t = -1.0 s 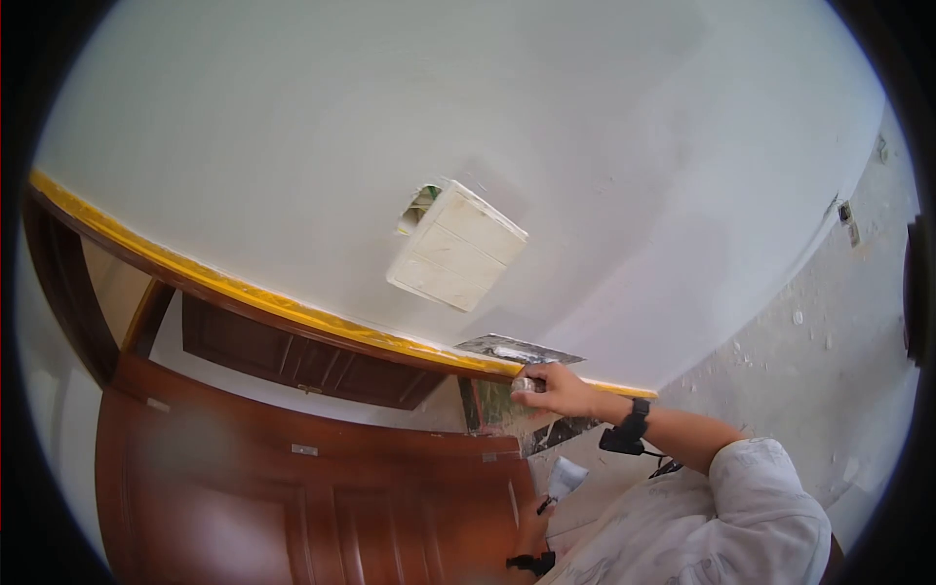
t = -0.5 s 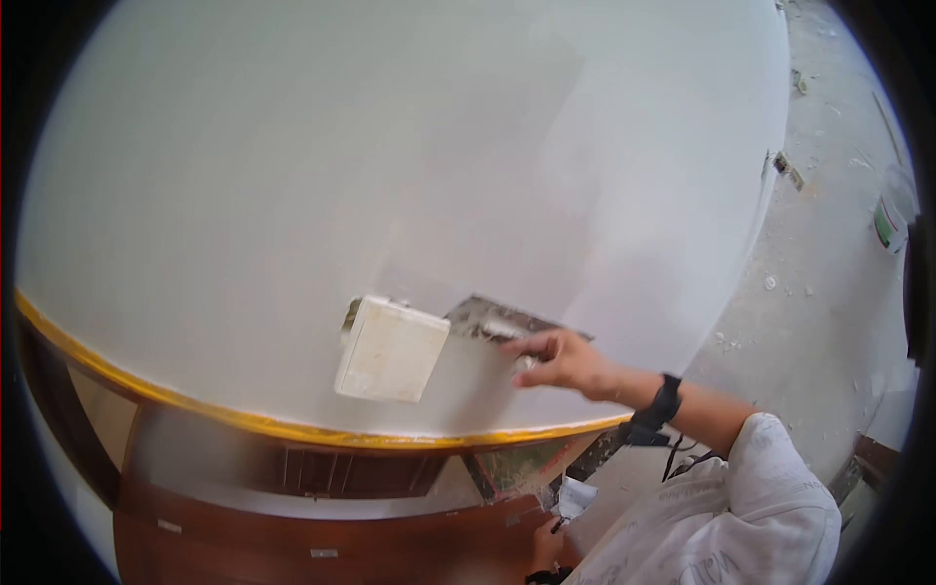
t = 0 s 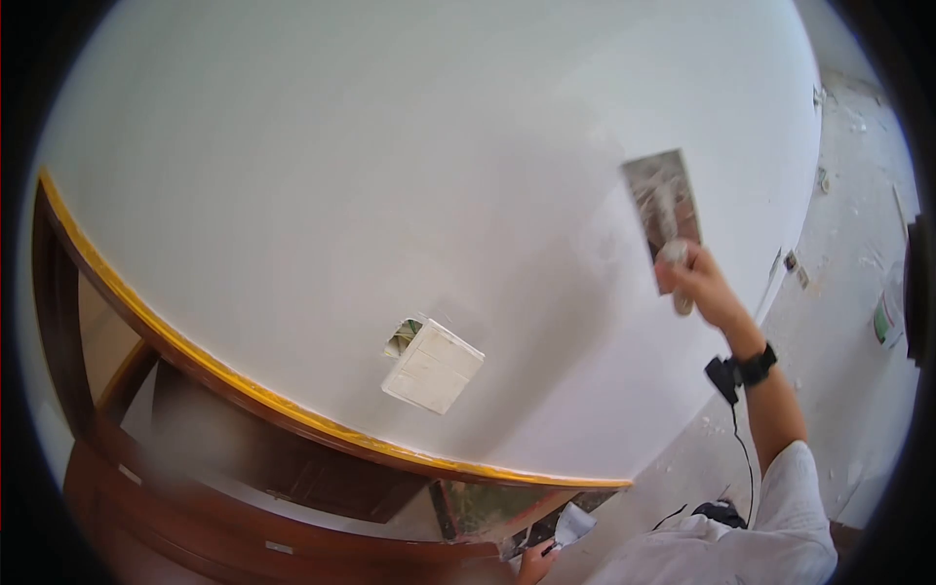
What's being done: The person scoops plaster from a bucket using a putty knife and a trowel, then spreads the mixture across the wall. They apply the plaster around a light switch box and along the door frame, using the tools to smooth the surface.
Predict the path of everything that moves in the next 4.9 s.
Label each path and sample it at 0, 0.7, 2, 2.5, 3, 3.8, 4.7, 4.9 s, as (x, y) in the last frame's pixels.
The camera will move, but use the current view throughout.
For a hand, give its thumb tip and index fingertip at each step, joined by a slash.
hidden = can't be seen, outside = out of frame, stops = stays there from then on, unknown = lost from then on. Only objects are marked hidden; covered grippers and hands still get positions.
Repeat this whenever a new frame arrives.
rectangular steel plastering trowel: (664, 219) (475, 304) (547, 289) hidden hidden (308, 339) (515, 539) (645, 462)
wide putty knife with black handle: (570, 526) (568, 539) (577, 534) hidden hidden (572, 534) (586, 543) (556, 516)
right hand: (656, 266)/(656, 271) (486, 363)/(515, 357) (559, 348)/(587, 312) unknown

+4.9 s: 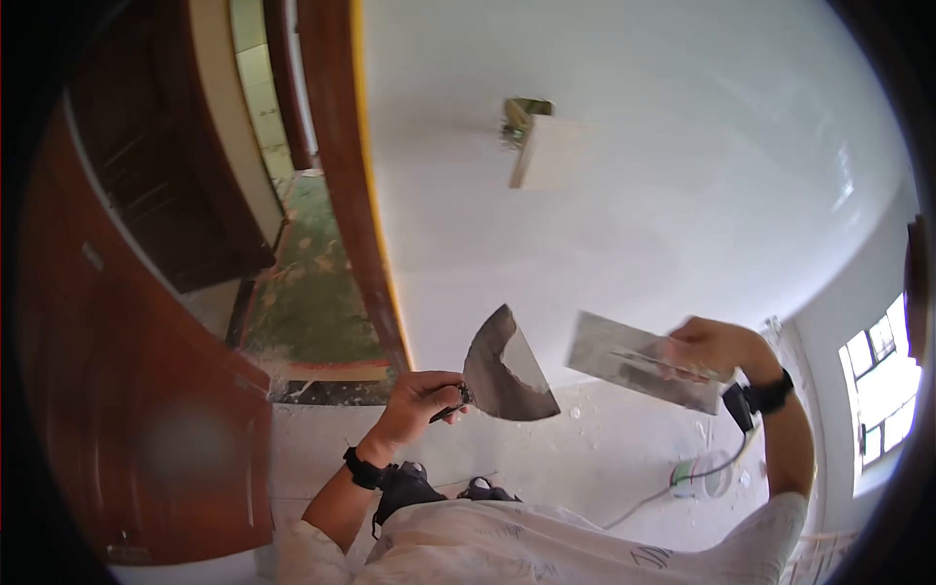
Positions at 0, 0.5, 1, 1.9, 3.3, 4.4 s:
rectangular steel plastering trowel: (643, 363) (545, 337) (424, 162) (395, 187) (327, 406) (633, 480)
wide putty knife with black handle: (502, 376) (367, 312) (276, 323) (264, 329) (300, 380) (514, 420)
left hand: (460, 390)/(468, 385) (342, 356)/(344, 346) (252, 349)/(265, 350) (244, 354)/(255, 351) (268, 389)/(279, 393) (471, 423)/(478, 425)
right hand: (661, 352)/(671, 379) (507, 388)/(552, 385) (462, 128)/(466, 138) (425, 133)/(427, 165) (349, 349)/(355, 361) (647, 494)/(635, 477)

